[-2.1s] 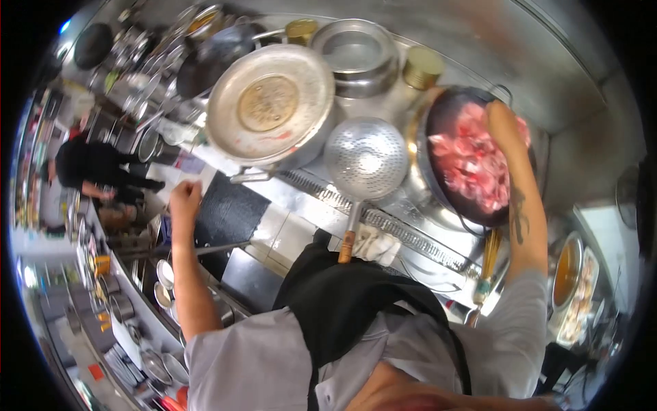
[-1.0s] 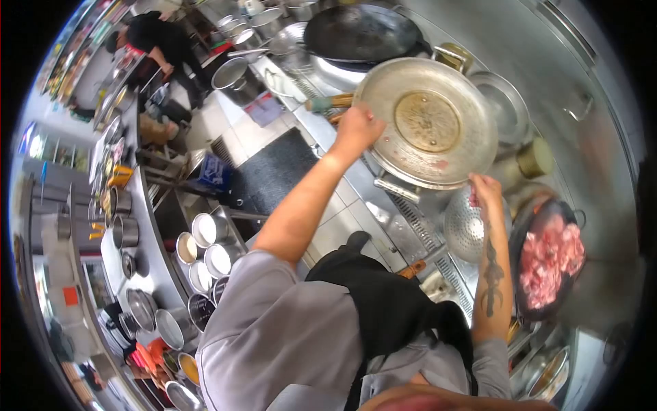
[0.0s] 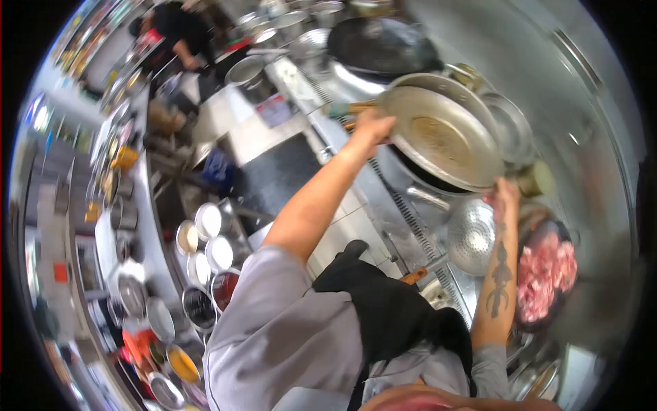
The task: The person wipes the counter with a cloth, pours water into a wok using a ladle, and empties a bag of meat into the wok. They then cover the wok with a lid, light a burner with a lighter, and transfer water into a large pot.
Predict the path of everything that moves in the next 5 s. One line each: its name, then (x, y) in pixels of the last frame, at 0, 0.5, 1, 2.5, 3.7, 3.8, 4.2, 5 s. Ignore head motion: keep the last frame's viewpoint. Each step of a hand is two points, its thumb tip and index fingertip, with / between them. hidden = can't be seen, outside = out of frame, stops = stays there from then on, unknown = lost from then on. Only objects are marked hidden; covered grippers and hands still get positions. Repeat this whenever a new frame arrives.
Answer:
large aluminium pot lid: (441, 140) (513, 145) (553, 179) (557, 192) (544, 180) (549, 185) (572, 230) (503, 334)
left hand: (393, 119)/(393, 116) (479, 119)/(474, 108) (518, 151)/(521, 140) (525, 162)/(523, 154) (541, 182)/(557, 166) (542, 190)/(561, 176) (543, 266)/(558, 257) outside
right hand: (498, 177)/(493, 179) (535, 207)/(535, 204) (572, 232)/(572, 230) (565, 243)/(563, 242) (526, 214)/(510, 208) (541, 214)/(526, 208) (603, 229)/(589, 224) (555, 301)/(551, 285)

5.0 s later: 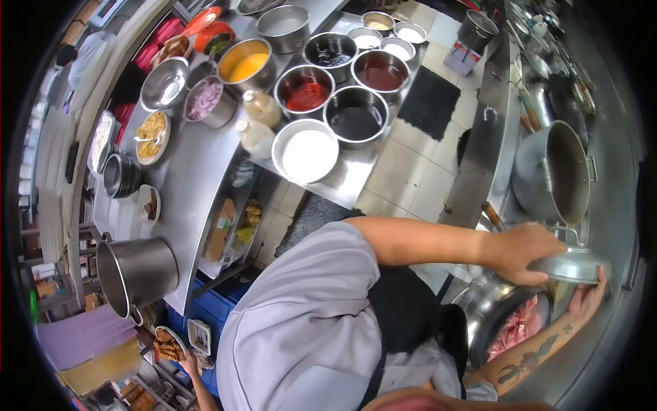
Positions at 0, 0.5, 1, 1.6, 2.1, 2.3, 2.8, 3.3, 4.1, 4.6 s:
large aluminium pot lid: (570, 266) (475, 190) (431, 191) (381, 151) hidden hidden hidden hidden (350, 159) (350, 159)
left hand: (541, 273)/(563, 247) (354, 233)/(364, 221) (267, 293)/(263, 288) (239, 301)/(236, 298) (261, 311)/(257, 311) (259, 319)/(255, 317) (266, 322)/(261, 322) (270, 293)/(267, 292) (383, 135)/(399, 114) (503, 160)/(505, 154)
right hand: (600, 271)/(598, 264) (529, 180)/(522, 171) (428, 178)/(430, 183) (389, 159)/(388, 163) (376, 179)/(371, 179) (378, 176)/(373, 177) (374, 181)/(370, 183) (406, 223)/(405, 227) (497, 229)/(502, 220) (498, 225)/(500, 229)

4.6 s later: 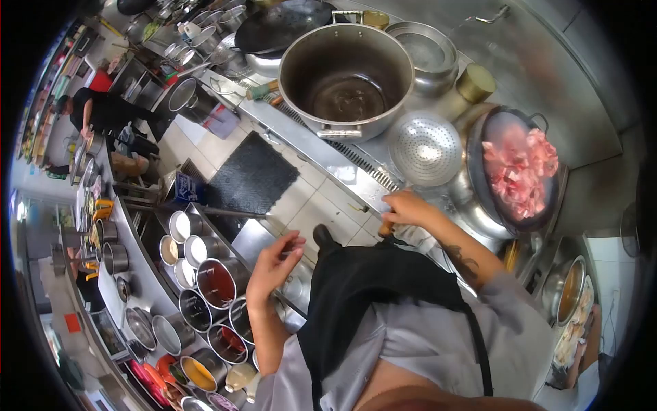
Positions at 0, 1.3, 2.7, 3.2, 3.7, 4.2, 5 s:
empty black wok: (280, 26) (280, 26) hidden (204, 69) (208, 162) (239, 156) (272, 135)
left hand: (301, 254)/(297, 236) (179, 141)/(173, 132) unknown
right hand: (383, 216)/(389, 208) (216, 71)/(215, 65) unknown

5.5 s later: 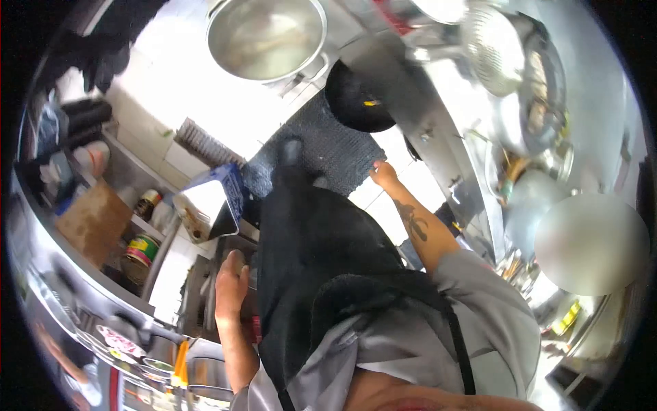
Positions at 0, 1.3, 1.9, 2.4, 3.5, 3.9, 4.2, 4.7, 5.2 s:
large aluminium stock pot: (532, 211) (532, 211) (532, 211) (535, 209) (556, 238) (556, 238) (556, 239) (556, 232) (550, 225)
long steel ladle with wooden grip: (532, 169) (532, 169) (532, 169) (532, 169) (567, 202) (597, 244) (583, 256) (578, 215) (581, 271)
left hand: (245, 269)/(233, 253) (284, 190)/(280, 154) (438, 180)/(437, 152) (554, 207)/(553, 196) (549, 215)/(554, 203) (578, 261)/(585, 251) (544, 256)/(548, 254) (543, 258)/(546, 254) (566, 214)/(563, 210)
right hand: (373, 170)/(376, 166) (455, 236)/(461, 233) (542, 275)/(545, 280) (534, 267)/(530, 265) (566, 266)/(572, 266) (589, 236)/(587, 230) (580, 245)/(578, 248) (572, 204)/(573, 206) (573, 258)/(573, 250)

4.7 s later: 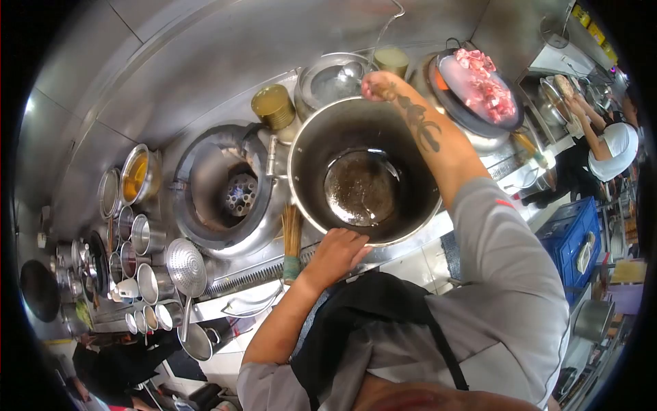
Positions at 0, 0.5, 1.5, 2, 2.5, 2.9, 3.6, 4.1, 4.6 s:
large aluminium stock pot: (364, 173) (371, 168) (366, 176) (342, 186) (338, 187) (353, 184) (298, 136) (301, 118) (327, 146)
long steel ladle with wooden grip: (364, 82) (421, 120) (484, 194) (438, 214) (436, 196) (466, 209) stops
left hand: (367, 250)/(367, 238) (348, 135)/(349, 135) (280, 170)/(268, 163) (249, 176)/(244, 181) (244, 184)/(248, 200) (255, 176)/(259, 187) (423, 138)/(398, 145) (446, 171)/(429, 164) (431, 238)/(426, 215)
right hand: (363, 85)/(365, 85) (426, 115)/(407, 116) (475, 225)/(481, 212) (426, 223)/(429, 207) (433, 212)/(438, 200) (434, 153)/(435, 149) (355, 179)/(353, 182) (349, 167)/(344, 166) (392, 182)/(394, 181)

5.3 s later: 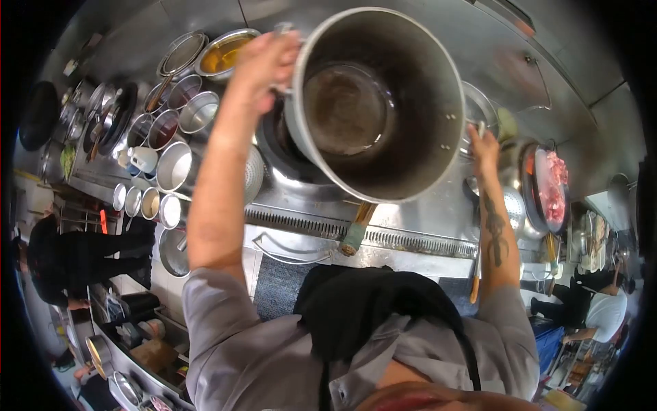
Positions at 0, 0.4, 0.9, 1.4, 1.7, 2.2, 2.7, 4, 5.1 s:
large aluminium stock pot: (374, 105) (321, 98) stops
long steel ladle with wooden grip: (477, 236) (482, 230) (487, 222) (493, 214) (494, 227) (534, 213) (539, 182) (535, 164) (532, 150)
left hand: (296, 34)/(295, 48) (225, 64)/(228, 73) (229, 61)/(230, 70) (206, 67)/(199, 60) (386, 152)/(382, 137) (443, 211)/(441, 203) (435, 227)/(432, 220) (322, 271)/(324, 268) (356, 264)/(362, 260)
right hand: (470, 126)/(471, 132) (416, 78)/(416, 85) (410, 69)/(411, 76) (477, 230)/(484, 224) (474, 268)/(482, 261) (498, 250)/(502, 242) (503, 191)/(501, 194) (532, 142)/(508, 137) (514, 150)/(514, 148)

